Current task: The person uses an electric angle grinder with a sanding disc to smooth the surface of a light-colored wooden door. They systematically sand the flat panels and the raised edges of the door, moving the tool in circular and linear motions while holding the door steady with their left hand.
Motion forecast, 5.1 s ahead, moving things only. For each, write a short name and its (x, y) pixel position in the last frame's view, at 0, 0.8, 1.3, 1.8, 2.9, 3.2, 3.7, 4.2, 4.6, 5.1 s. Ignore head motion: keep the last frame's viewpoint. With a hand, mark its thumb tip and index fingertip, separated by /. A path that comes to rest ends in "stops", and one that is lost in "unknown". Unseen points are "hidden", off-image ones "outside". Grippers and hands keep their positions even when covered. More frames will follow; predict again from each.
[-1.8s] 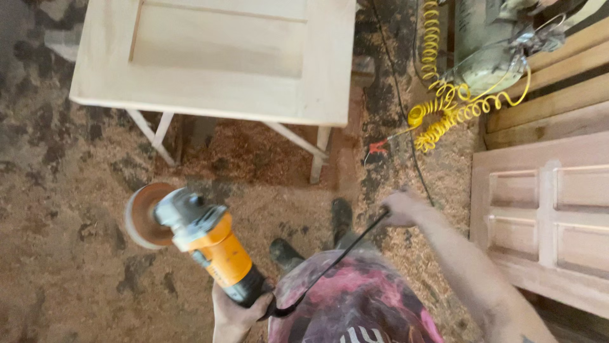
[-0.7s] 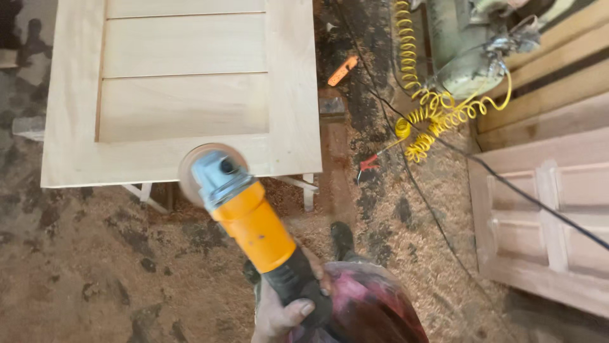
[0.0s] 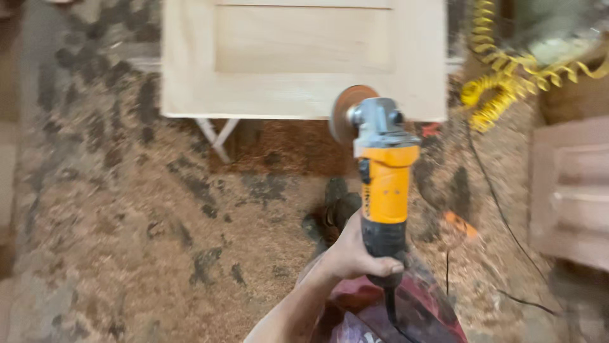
orange angle grinder with sanding disc and black cord: (384, 183) (272, 114) (226, 118) (286, 116) (282, 101) (223, 100) (322, 110) (398, 123) (295, 120) (227, 124)
left hand: (399, 267)/(399, 214) (265, 164)/(279, 155) (232, 153)/(220, 126) (292, 150)/(282, 127) (293, 125)/(278, 99) (240, 126)/(233, 108) (329, 130)/(326, 101) (387, 156)/(382, 132) (296, 153)/(289, 128) (252, 156)/(248, 134)
right hand: (460, 261)/(472, 226) (277, 97)/(272, 108) (217, 112)/(230, 125) (279, 107)/(285, 122) (274, 98)/(282, 109) (209, 97)/(226, 103) (317, 110)/(321, 126) (401, 119)/(396, 133) (287, 114)/(292, 121) (213, 124)/(231, 126)

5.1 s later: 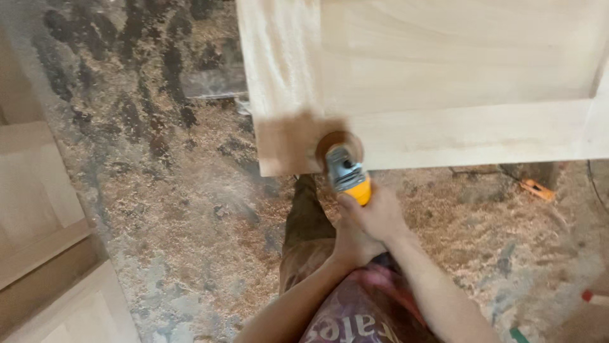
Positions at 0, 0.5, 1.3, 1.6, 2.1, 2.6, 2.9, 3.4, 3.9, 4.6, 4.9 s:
orange angle grinder with sanding disc and black cord: (353, 188) (525, 181) (388, 194) (327, 198) (475, 195) (536, 187) (425, 180) (330, 198) (485, 196) (408, 165) (324, 157)
left hand: (397, 236)/(384, 203) (534, 242)/(515, 185) (414, 249)/(403, 208) (365, 242)/(343, 206) (479, 256)/(464, 198) (524, 248)/(516, 188) (432, 242)/(421, 187) (368, 241)/(350, 209) (490, 256)/(479, 193) (422, 233)/(415, 189) (358, 211)/(356, 188)
right hand: (342, 197)/(354, 185) (525, 170)/(511, 177) (377, 196)/(382, 188) (317, 208)/(337, 193) (475, 191)/(466, 194) (540, 178)/(523, 185) (418, 181)/(417, 180) (319, 211)/(338, 191) (482, 190)/(473, 193) (403, 172)/(408, 162) (322, 172)/(348, 162)

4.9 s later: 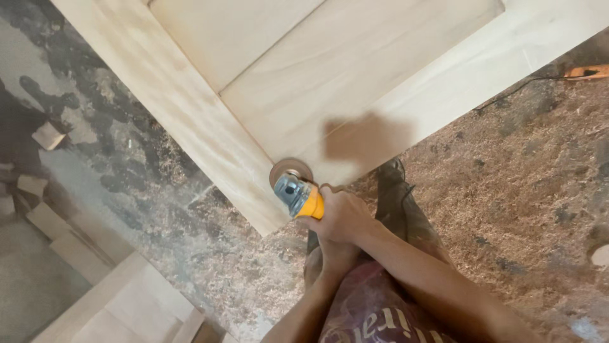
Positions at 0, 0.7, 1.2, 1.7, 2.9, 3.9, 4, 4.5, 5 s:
orange angle grinder with sanding disc and black cord: (304, 200) (528, 69) (486, 101) (425, 132) (370, 211) (254, 217) (260, 230) (210, 183) (237, 236)
left hand: (364, 226)/(352, 206) (565, 139)/(522, 87) (556, 162)/(525, 126) (479, 187)/(440, 138) (396, 263)/(368, 214) (237, 270)/(255, 220) (235, 280)/(262, 226) (176, 222)/(208, 192) (200, 279)/(235, 240)
right hand: (300, 220)/(323, 195) (518, 66)/(512, 80) (482, 111)/(488, 110) (416, 141)/(417, 135) (357, 213)/(365, 207) (245, 217)/(254, 214) (254, 228)/(259, 227) (203, 174)/(215, 172) (235, 234)/(240, 231)

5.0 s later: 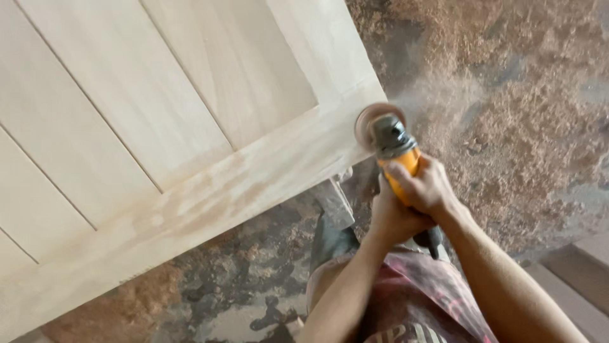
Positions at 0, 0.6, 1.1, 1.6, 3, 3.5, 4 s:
orange angle grinder with sanding disc and black cord: (398, 162) (313, 177) (379, 138) (415, 169) (351, 186) (344, 190) (481, 136)
left hand: (440, 212)/(403, 165) (366, 203)/(355, 181) (407, 198)/(388, 150) (440, 230)/(422, 181) (408, 229)/(387, 200) (405, 231)/(390, 205) (529, 189)/(484, 151)
right hand: (394, 164)/(397, 162) (308, 199)/(330, 173) (369, 139)/(374, 135) (406, 170)/(408, 165) (349, 204)/(367, 199) (344, 210)/(365, 198) (475, 148)/(476, 130)

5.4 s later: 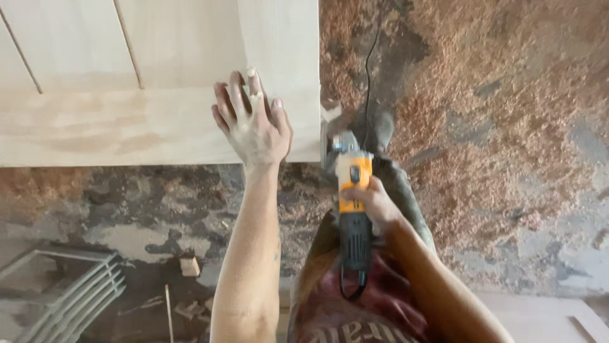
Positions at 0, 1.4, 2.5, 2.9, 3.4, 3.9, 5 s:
orange angle grinder with sanding disc and black cord: (353, 191) (354, 167) (353, 190) (356, 201) (356, 199) (354, 137) (359, 113)
right hand: (344, 195)/(341, 184) (345, 168)/(342, 164) (343, 189)/(340, 188) (344, 200)/(341, 197) (344, 198)/(342, 195) (343, 132)/(340, 135) (349, 112)/(343, 111)

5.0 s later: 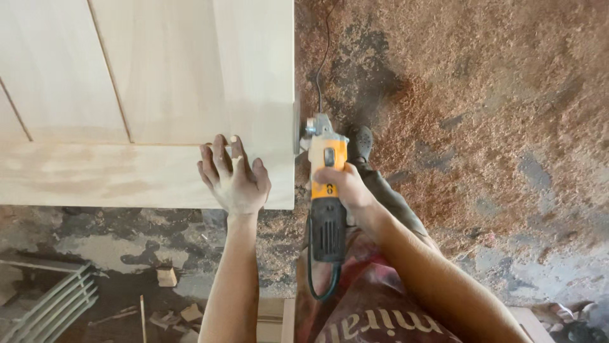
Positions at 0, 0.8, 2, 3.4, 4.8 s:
orange angle grinder with sanding disc and black cord: (326, 176) (335, 65) (329, 91) outside outside
left hand: (254, 159)/(236, 140) outside outside outside outside
right hand: (318, 176)/(313, 172) (324, 57)/(318, 59) (318, 94)/(316, 95) outside outside

